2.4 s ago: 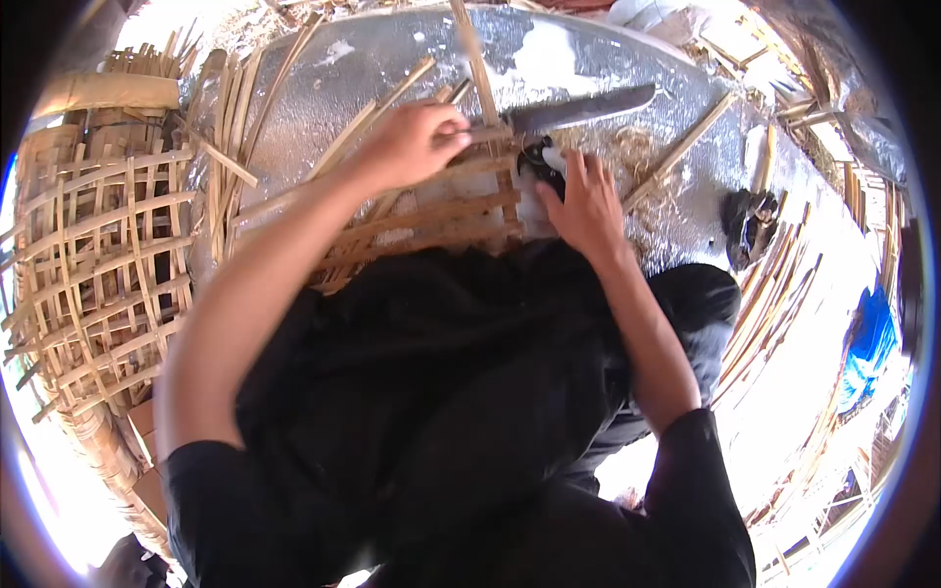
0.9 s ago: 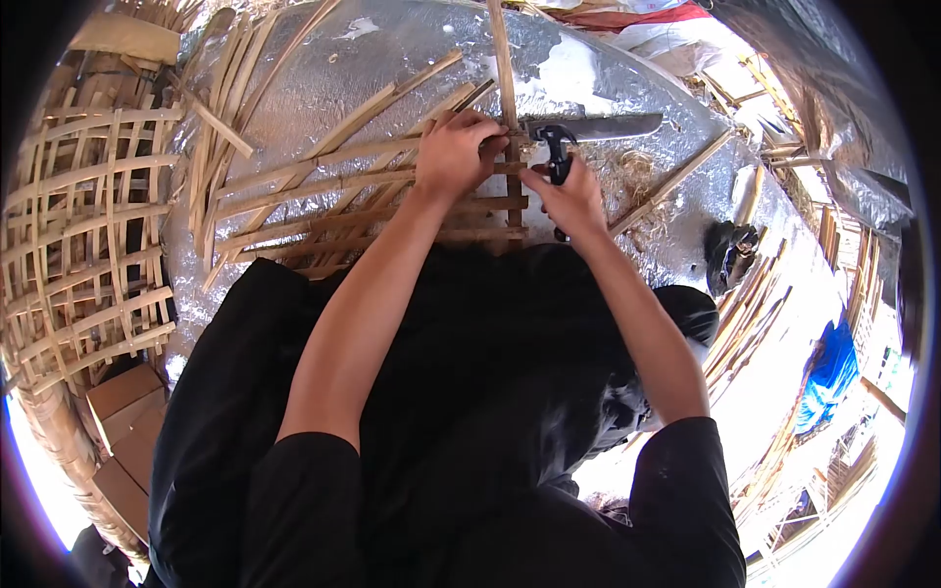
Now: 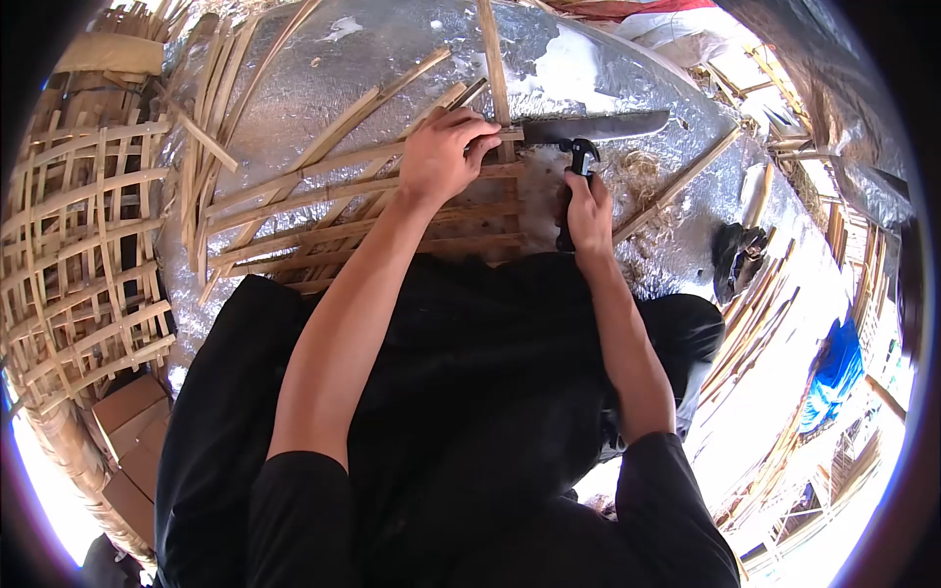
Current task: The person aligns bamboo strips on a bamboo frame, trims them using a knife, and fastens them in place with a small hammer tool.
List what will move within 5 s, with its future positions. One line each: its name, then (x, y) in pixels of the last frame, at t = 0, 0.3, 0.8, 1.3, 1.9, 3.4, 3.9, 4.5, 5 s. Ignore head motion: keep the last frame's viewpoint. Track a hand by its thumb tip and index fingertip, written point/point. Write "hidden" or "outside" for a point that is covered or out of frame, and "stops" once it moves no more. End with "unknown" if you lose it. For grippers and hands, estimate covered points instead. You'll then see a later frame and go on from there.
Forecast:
small black claw hammer: (576, 179) (569, 181) (569, 174) (594, 123) (582, 105) (577, 121) (546, 118) (541, 139) (588, 91)
flat bamboo slat: (360, 156) (364, 155) (360, 157) (328, 169) (325, 175) (330, 169) (337, 167) (324, 175) (321, 179)
right hand: (572, 177)/(567, 185) (582, 166)/(562, 174) (575, 162)/(562, 173) (558, 152)/(575, 137) (557, 125)/(575, 128) (540, 143)/(575, 124) (530, 135)/(556, 107) (534, 154)/(552, 128) (544, 122)/(564, 104)

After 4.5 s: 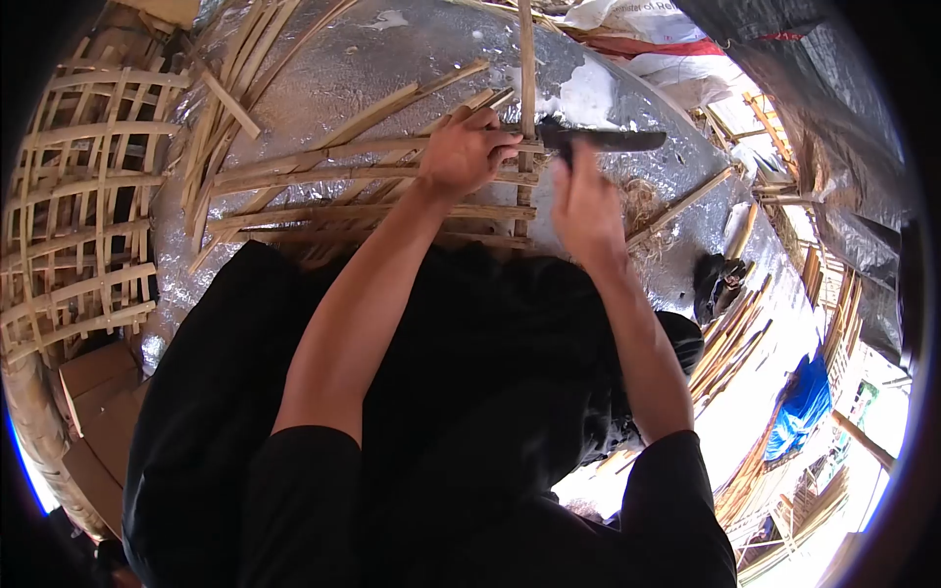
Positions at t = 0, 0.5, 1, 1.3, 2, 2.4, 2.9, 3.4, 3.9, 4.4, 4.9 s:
small black claw hammer: (565, 153) (617, 117) (600, 116) (612, 113) (559, 145) (602, 144) (580, 138) (610, 139) (566, 191) (585, 219) (585, 219)
bamboo slat frame: (463, 210) (463, 210) (463, 210) (463, 210) (463, 210) (463, 210) (463, 210) (463, 210) (463, 210) (466, 176) (475, 181)
flat bamboo slat: (370, 147) (365, 151) (365, 151) (365, 151) (361, 150) (358, 153) (365, 153) (372, 149) (390, 144) stops
left hand: (510, 155)/(518, 142) (513, 158)/(517, 144) (515, 152)/(518, 139) (517, 159)/(518, 142) (516, 162)/(515, 145) (513, 161)/(515, 146) (511, 159)/(513, 146) (515, 157)/(511, 141) (501, 137)/(493, 121) (500, 138)/(484, 127) (494, 142)/(493, 124)
right hand: (561, 164)/(578, 144) (580, 137)/(596, 124) (565, 137)/(586, 128) (588, 124)/(609, 122) (553, 158)/(574, 158) (561, 154)/(587, 141) (563, 152)/(580, 152) (588, 152)/(609, 152) (549, 213)/(576, 195) (515, 226)/(539, 201) (518, 228)/(541, 194)

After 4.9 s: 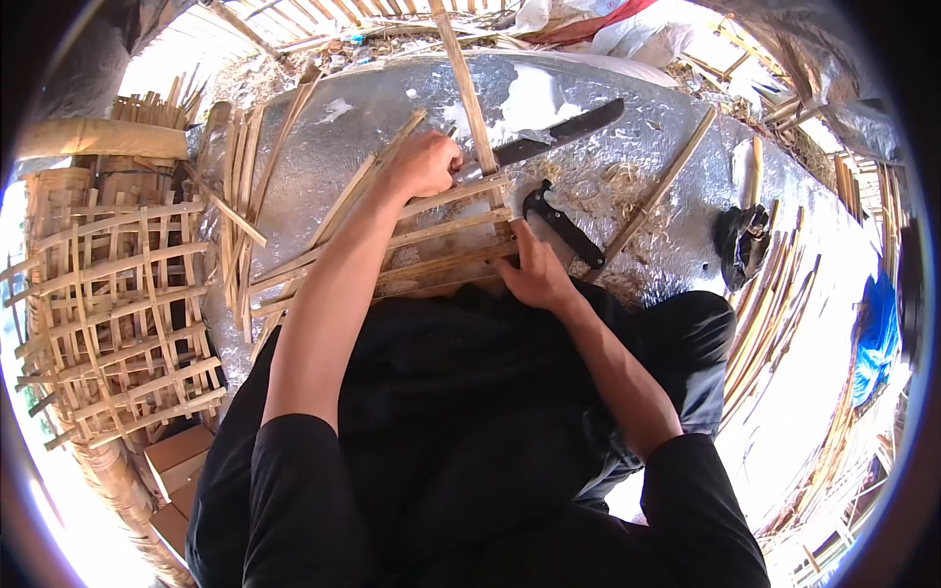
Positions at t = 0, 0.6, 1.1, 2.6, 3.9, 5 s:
flat bamboo slat: (419, 206) (346, 236) (350, 229) (379, 222) stops
bunch of bamboo strips: (346, 203) (346, 203) (346, 203) (346, 203) (371, 176) (305, 184)
left hand: (458, 185)/(453, 169) (446, 170)/(431, 168) (450, 163)/(428, 173) (467, 164)/(459, 145) (395, 179)/(379, 176) (313, 187)/(308, 147)
right hand: (500, 258)/(511, 220) (494, 251)/(505, 210) (498, 240)/(508, 201) (510, 258)/(521, 220) stops

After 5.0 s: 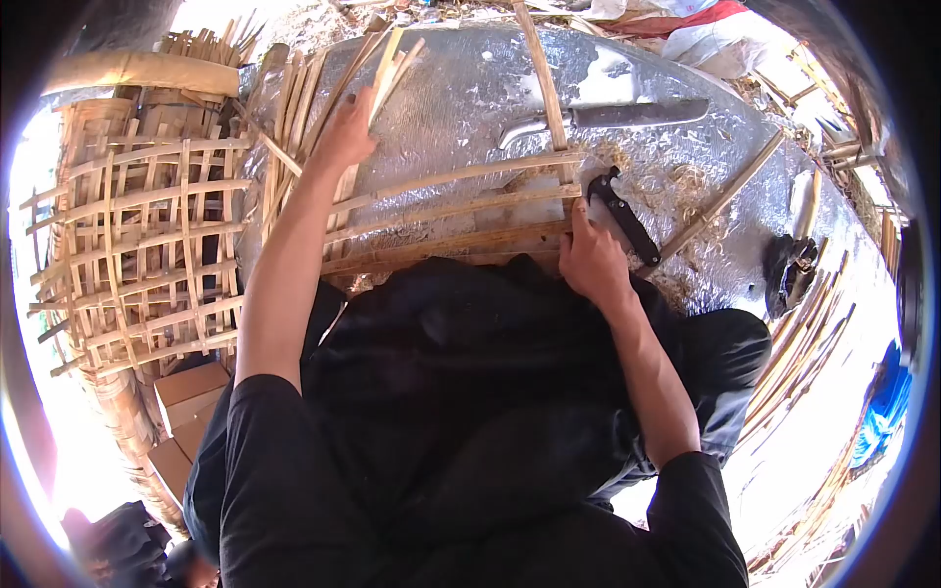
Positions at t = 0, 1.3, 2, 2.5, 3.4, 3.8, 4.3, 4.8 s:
bunch of bamboo strips: (360, 132) (330, 140) stops
wide bamboo strip: hidden (256, 138) (246, 199) (252, 5) (581, 193) (545, 219) (517, 192) (271, 170)
left hand: (370, 135)/(370, 94) (283, 149)/(255, 164) (239, 233)/(249, 216) (272, 74)/(280, 48) (388, 273)/(384, 257) (415, 275)/(423, 253) (433, 230)/(420, 219) (255, 215)/(250, 217)
right hand: (566, 239)/(582, 202) (564, 237)/(579, 200) (566, 239)/(580, 201) (566, 240)/(580, 203) (640, 176)/(631, 171) (664, 170)/(657, 169) (595, 185)/(585, 176) (572, 196)/(572, 190)

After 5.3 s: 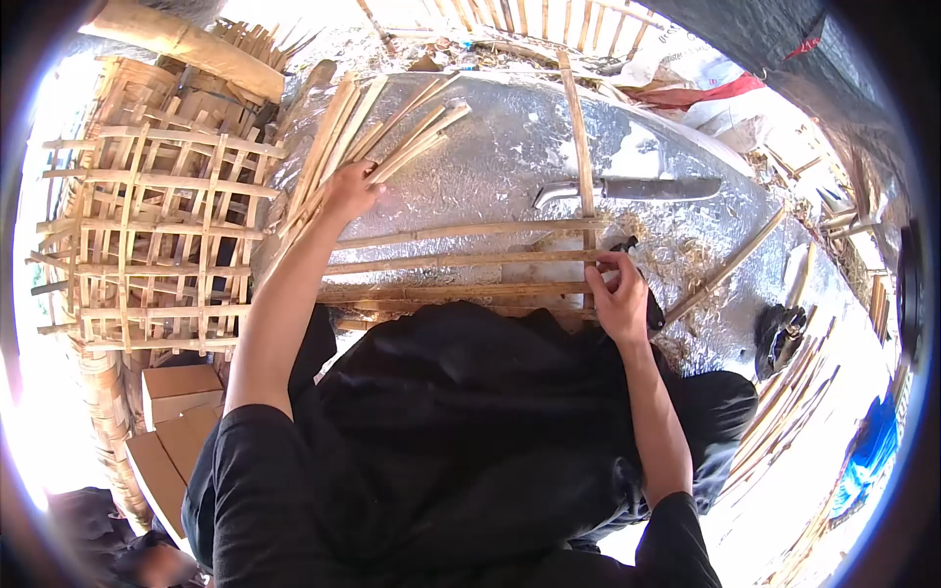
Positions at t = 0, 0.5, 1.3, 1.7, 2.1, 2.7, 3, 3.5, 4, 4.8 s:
thin bamboo strip: (385, 129) (385, 143) (378, 133) (428, 149) (480, 184) (486, 184) (468, 187) (470, 189) (470, 191) (467, 197)
left hand: (382, 183)/(374, 170) (363, 171)/(357, 166) (383, 127)/(378, 131) (333, 43)/(340, 42) (390, 126)/(394, 147) (577, 205)/(570, 202) (570, 189)/(568, 176) (565, 188)/(567, 179) stops
right hand: (592, 269)/(602, 260) (590, 271)/(598, 260) (591, 272)/(599, 260) (577, 279)/(591, 244) (613, 252)/(605, 250) (622, 249)/(622, 245) (594, 271)/(606, 243) (592, 270)/(603, 238) (592, 269)/(602, 235) (787, 293)/(793, 283)

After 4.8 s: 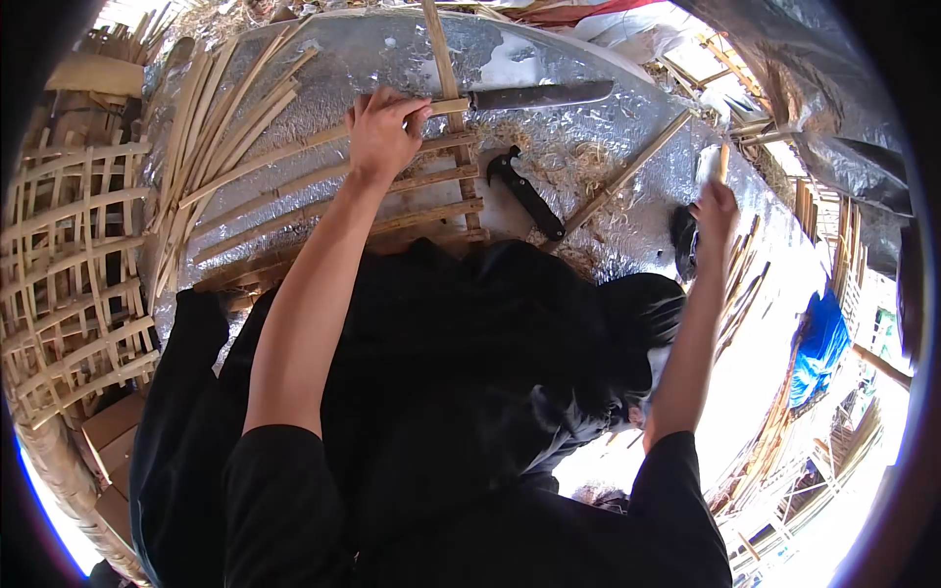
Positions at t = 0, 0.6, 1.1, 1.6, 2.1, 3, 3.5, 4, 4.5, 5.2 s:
small black claw hammer: (526, 194) (526, 194) (526, 194) (526, 194) (526, 194) (526, 194) (526, 194) (513, 182) (491, 105) (529, 135)
left hand: (424, 111)/(428, 104) (428, 109)/(426, 103) (429, 110)/(426, 105) (434, 114)/(427, 106) (430, 113)/(428, 105) (432, 116)/(443, 105) (445, 112)/(444, 101) (460, 106)/(444, 105) (458, 109)/(444, 107) (451, 110)/(445, 100)
right hand: (702, 190)/(708, 181) (693, 236)/(692, 230) (707, 218)/(713, 211) (543, 154)/(546, 144) (499, 116)/(503, 112) (460, 101)/(461, 95) (453, 102)/(449, 93) (509, 188)/(527, 174) (480, 124)/(488, 92) (519, 136)/(529, 122)

